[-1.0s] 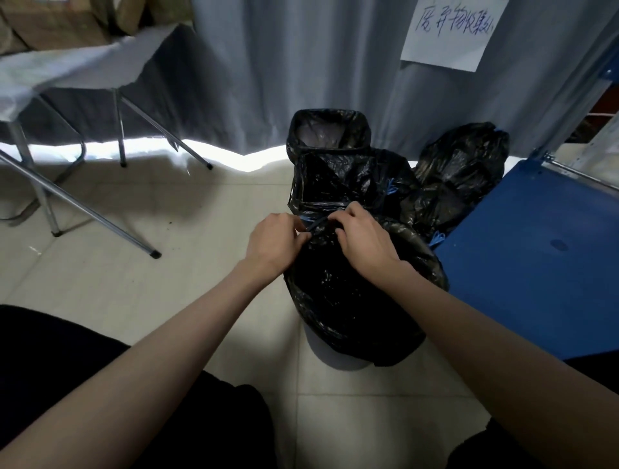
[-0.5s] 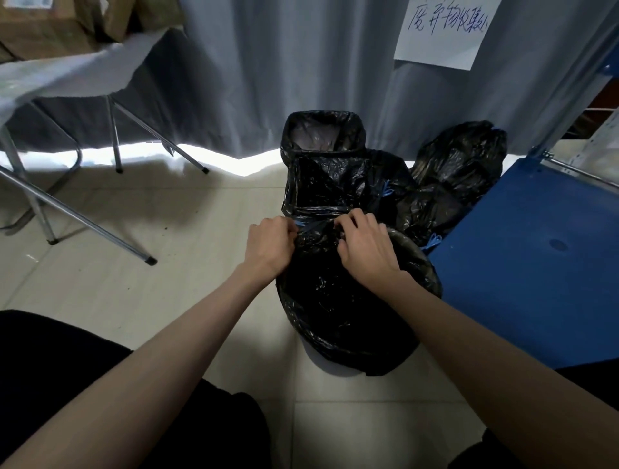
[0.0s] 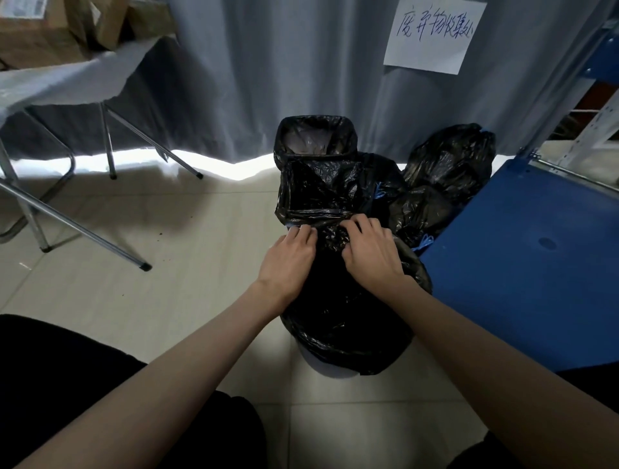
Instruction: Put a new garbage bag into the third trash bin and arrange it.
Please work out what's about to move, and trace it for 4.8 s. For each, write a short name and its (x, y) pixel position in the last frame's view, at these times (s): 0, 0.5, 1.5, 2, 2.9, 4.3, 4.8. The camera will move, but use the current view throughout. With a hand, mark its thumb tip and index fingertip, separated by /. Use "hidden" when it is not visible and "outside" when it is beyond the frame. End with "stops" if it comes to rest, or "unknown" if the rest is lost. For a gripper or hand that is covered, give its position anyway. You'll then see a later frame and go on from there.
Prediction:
round gray trash bin: (339, 322) (339, 322) (339, 322) (339, 322) (341, 330) (212, 287) (212, 259)
black garbage bag: (342, 300) (343, 299) (341, 292) (346, 299) (348, 290) (199, 245) (199, 221)
left hand: (305, 247)/(315, 224) (301, 244)/(309, 221) (290, 242)/(295, 232) (348, 277)/(352, 254) (371, 351)/(350, 345) (214, 293)/(185, 280) (183, 277)/(183, 273)
right hand: (347, 243)/(345, 221) (353, 236)/(348, 213) (345, 303)/(350, 285) (361, 314)/(375, 295) (417, 282)/(422, 283) (267, 302)/(240, 262) (248, 286)/(239, 234)

